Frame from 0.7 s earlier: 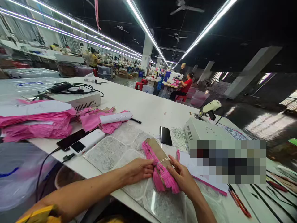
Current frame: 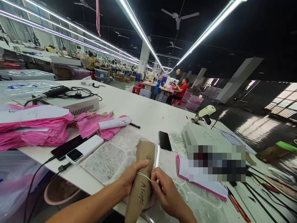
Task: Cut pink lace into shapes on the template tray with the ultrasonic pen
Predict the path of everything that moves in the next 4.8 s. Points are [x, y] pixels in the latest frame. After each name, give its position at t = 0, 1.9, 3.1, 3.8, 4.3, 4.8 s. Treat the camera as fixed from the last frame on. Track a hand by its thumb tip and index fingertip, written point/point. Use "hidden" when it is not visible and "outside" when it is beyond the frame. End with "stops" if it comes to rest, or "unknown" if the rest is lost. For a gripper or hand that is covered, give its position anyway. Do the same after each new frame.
pink lace bundle with brown paper: [142, 181] [134, 162] [151, 174] [146, 179] [146, 183] [145, 177]
brown paper divider: hidden hidden [145, 177] [137, 193] [135, 200] hidden
left hand: [147, 162]/[151, 173] [136, 144]/[141, 151] [147, 168]/[155, 161] [138, 167]/[148, 172] [138, 178]/[141, 179] [139, 179]/[140, 179]
right hand: [151, 180]/[152, 186] [166, 151]/[163, 149] [155, 164]/[155, 159] [157, 170]/[152, 165] [162, 178]/[155, 171] [158, 178]/[152, 168]

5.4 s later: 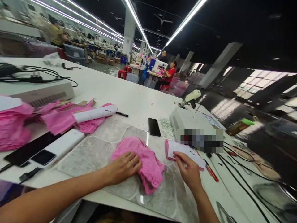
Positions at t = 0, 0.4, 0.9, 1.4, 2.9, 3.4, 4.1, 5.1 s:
pink lace bundle with brown paper: [139, 162] [123, 147] [109, 153] [107, 156] [104, 165] stops
stack of pink lace pieces: hidden hidden hidden hidden [120, 145] [121, 145] [120, 148] [117, 131]
red-handled thread snips: [211, 172] [213, 168] hidden hidden hidden hidden hidden [145, 152]
left hand: [138, 164]/[141, 164] [121, 151]/[125, 151] [120, 170]/[120, 154] [116, 178]/[117, 159] [108, 151]/[108, 154] [115, 165]/[110, 155] [126, 165]/[122, 154] [131, 110]/[126, 109]
right hand: [180, 159]/[175, 154] [214, 162]/[207, 160] unknown

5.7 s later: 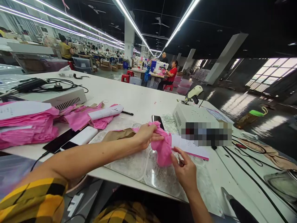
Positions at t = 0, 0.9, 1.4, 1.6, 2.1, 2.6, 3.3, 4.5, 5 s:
stack of pink lace pieces: [161, 144] [164, 165] [170, 167] [173, 166] [172, 167] [169, 168] [169, 167] [169, 171] [173, 171]
red-handled thread snips: [180, 161] [185, 187] [197, 188] [208, 190] [199, 178] [182, 185] [183, 178] [192, 174] [181, 187]
left hand: [160, 128]/[158, 126] [147, 167]/[147, 168] [153, 182]/[155, 177] [160, 188]/[159, 181] [167, 178]/[165, 179] [167, 173]/[166, 176] [169, 182]/[171, 172] [175, 176]/[170, 177] [175, 172]/[170, 175]
right hand: [171, 154]/[172, 149] [194, 180]/[181, 173] [202, 184]/[189, 175] [199, 182]/[195, 174] [191, 172]/[192, 176] [171, 178]/[170, 186] [170, 174]/[172, 178] [176, 169]/[183, 170] [186, 182]/[172, 184]

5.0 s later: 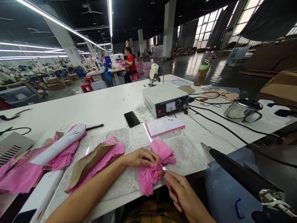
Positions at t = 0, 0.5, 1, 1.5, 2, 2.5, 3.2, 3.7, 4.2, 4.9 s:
stack of pink lace pieces: [155, 166] [155, 166] [154, 166] [154, 165] [154, 166] [156, 168] [161, 160] [161, 161] [161, 160] [160, 159]
red-handled thread snips: [166, 177] [165, 179] [165, 178] [165, 178] [169, 179] [173, 148] [188, 189] [177, 191] [175, 184] [171, 180]
left hand: [155, 168]/[154, 170] [155, 168]/[154, 170] [155, 168]/[155, 171] [155, 168]/[155, 171] [157, 169]/[157, 172] [158, 211]/[156, 185] [165, 193]/[162, 192] [162, 187]/[164, 192] [160, 183]/[160, 186] [160, 179]/[161, 185]
right hand: [166, 171]/[160, 177] [163, 171]/[160, 181] [162, 170]/[159, 180] [162, 171]/[160, 179] [168, 170]/[164, 178] [170, 150]/[172, 153] [176, 188]/[175, 190] [165, 192]/[167, 197] [163, 186]/[164, 190] [161, 183]/[163, 187]

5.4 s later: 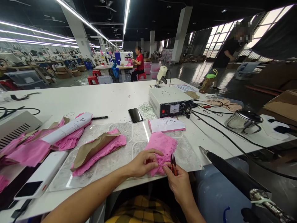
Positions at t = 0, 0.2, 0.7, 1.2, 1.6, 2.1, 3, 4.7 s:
stack of pink lace pieces: [161, 151] [160, 151] [160, 151] [160, 152] [160, 152] [160, 152] [160, 152] [152, 135]
red-handled thread snips: [174, 165] [175, 161] [173, 174] [166, 178] [166, 179] [166, 180] [164, 181] [168, 121]
left hand: [161, 166]/[153, 171] [159, 167]/[153, 170] [157, 165]/[154, 167] [156, 166]/[154, 168] [157, 167]/[156, 170] [158, 168]/[157, 171] [160, 172]/[157, 177] [126, 135]/[129, 135]
right hand: [163, 165]/[163, 168] [162, 162]/[165, 163] [175, 168]/[164, 173] [166, 172]/[157, 180] [166, 172]/[157, 182] [165, 171]/[158, 182] [162, 174]/[157, 184] [156, 121]/[165, 121]

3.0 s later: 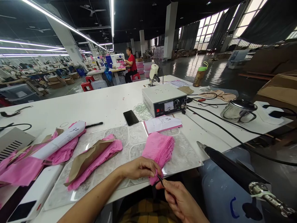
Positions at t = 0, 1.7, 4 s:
stack of pink lace pieces: [158, 154] [143, 140] [126, 134]
red-handled thread snips: [163, 183] [162, 121] hidden
left hand: [156, 176]/[154, 181] [120, 141]/[124, 141] outside
right hand: [160, 178]/[156, 188] [149, 123]/[159, 121] [113, 157]/[116, 150]

